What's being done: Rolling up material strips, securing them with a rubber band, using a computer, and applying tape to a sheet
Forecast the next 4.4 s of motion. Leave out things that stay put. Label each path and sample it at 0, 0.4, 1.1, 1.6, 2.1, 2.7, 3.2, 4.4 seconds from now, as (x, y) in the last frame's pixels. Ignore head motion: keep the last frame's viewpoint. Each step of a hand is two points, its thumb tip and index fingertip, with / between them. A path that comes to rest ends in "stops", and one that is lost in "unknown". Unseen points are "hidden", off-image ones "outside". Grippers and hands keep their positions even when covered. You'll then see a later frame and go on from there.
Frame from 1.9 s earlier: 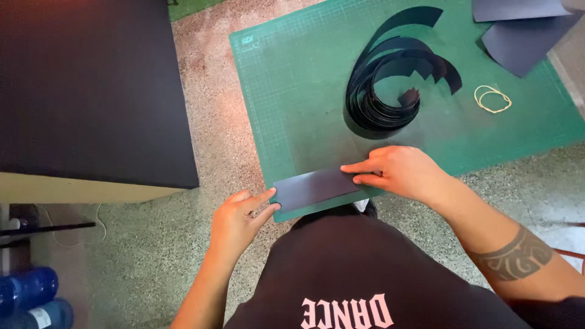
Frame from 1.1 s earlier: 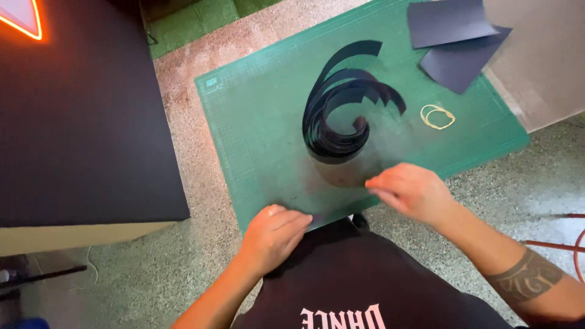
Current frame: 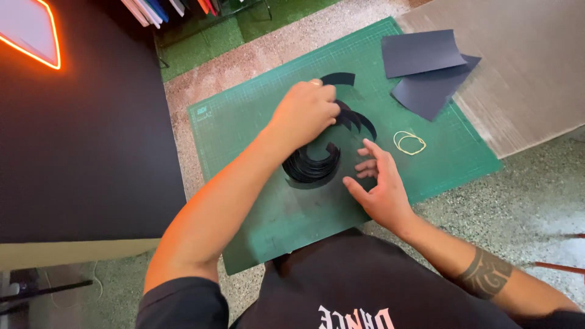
medium black strip: (340, 108) (289, 92) (274, 243) (273, 235) (277, 234) (273, 237) (278, 235) (308, 199)
left hand: (332, 121)/(327, 116) (247, 66)/(242, 68) (243, 259)/(245, 248) (234, 257)/(232, 247) (233, 258)/(231, 245) (231, 262)/(228, 249) (233, 263)/(232, 249) (267, 218)/(273, 214)
right hand: (347, 180)/(368, 142) (347, 140)/(371, 85) (310, 255)/(287, 252) (317, 232)/(309, 221) (327, 228)/(316, 212) (324, 229)/(313, 214) (321, 224)/(317, 213) (349, 180)/(344, 175)

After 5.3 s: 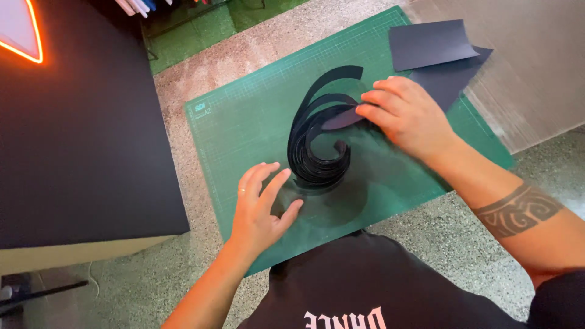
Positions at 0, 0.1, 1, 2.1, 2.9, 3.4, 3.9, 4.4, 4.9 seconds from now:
coil of black strips: (320, 146) (320, 146) (320, 146) (321, 144) (329, 150) (302, 157) (300, 163) (299, 159) (298, 157)
short black strip: (343, 120) (350, 114) (321, 195) hidden hidden hidden hidden hidden (318, 226)
left hand: (301, 198)/(288, 170) (302, 192)/(289, 165) (331, 205)/(330, 197) (317, 110)/(310, 111) (307, 210)/(317, 158) (306, 216)/(320, 183) (269, 254)/(237, 260) (282, 217)/(285, 203) (272, 121)/(270, 116)
right hand: (373, 105)/(362, 104) (389, 102)/(373, 103) (353, 194)/(360, 154) (357, 195)/(360, 157) (339, 188)/(341, 162) (333, 205)/(311, 160) (327, 208)/(308, 162) (322, 213)/(305, 180) (369, 118)/(367, 113)

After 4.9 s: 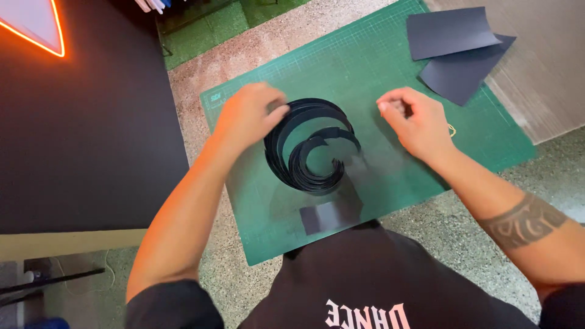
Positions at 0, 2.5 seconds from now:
left hand: (285, 111)/(284, 106) outside/(3, 101)
right hand: (382, 108)/(380, 104) (348, 226)/(330, 224)

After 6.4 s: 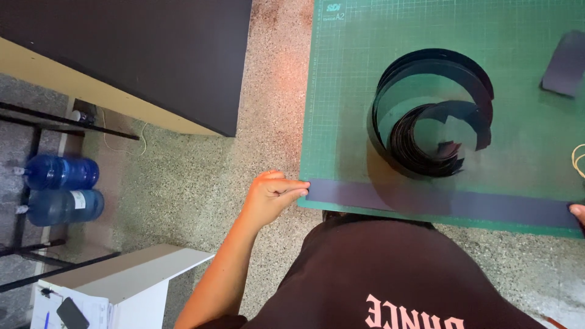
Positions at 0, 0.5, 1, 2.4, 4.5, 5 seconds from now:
long black strip: (439, 203) (439, 203) (443, 204) (423, 201) (437, 187) hidden
left hand: (306, 193)/(307, 187) (308, 193)/(309, 186) (307, 196)/(310, 189) (289, 190)/(294, 183) (176, 231)/(183, 222) (81, 210)/(90, 201)

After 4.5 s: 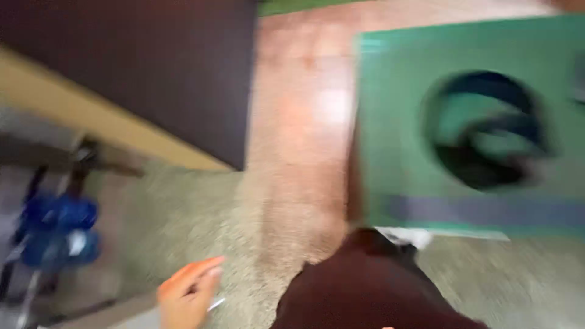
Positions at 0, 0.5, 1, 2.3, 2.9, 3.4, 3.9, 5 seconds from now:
left hand: (217, 269)/(223, 259) (109, 250)/(119, 240) outside unknown

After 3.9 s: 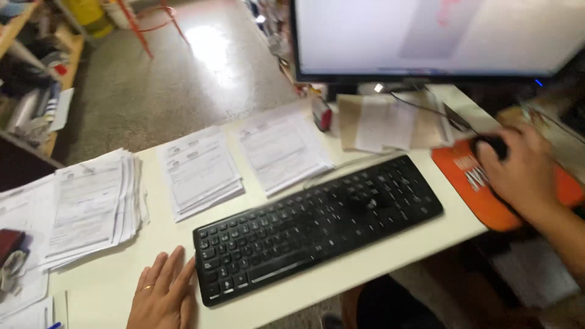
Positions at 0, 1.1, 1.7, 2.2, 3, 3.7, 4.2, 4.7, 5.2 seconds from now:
left hand: (187, 295)/(193, 260) (184, 285)/(185, 262) (184, 279)/(182, 264) stops
right hand: (483, 149)/(489, 135) (477, 153)/(480, 133) stops

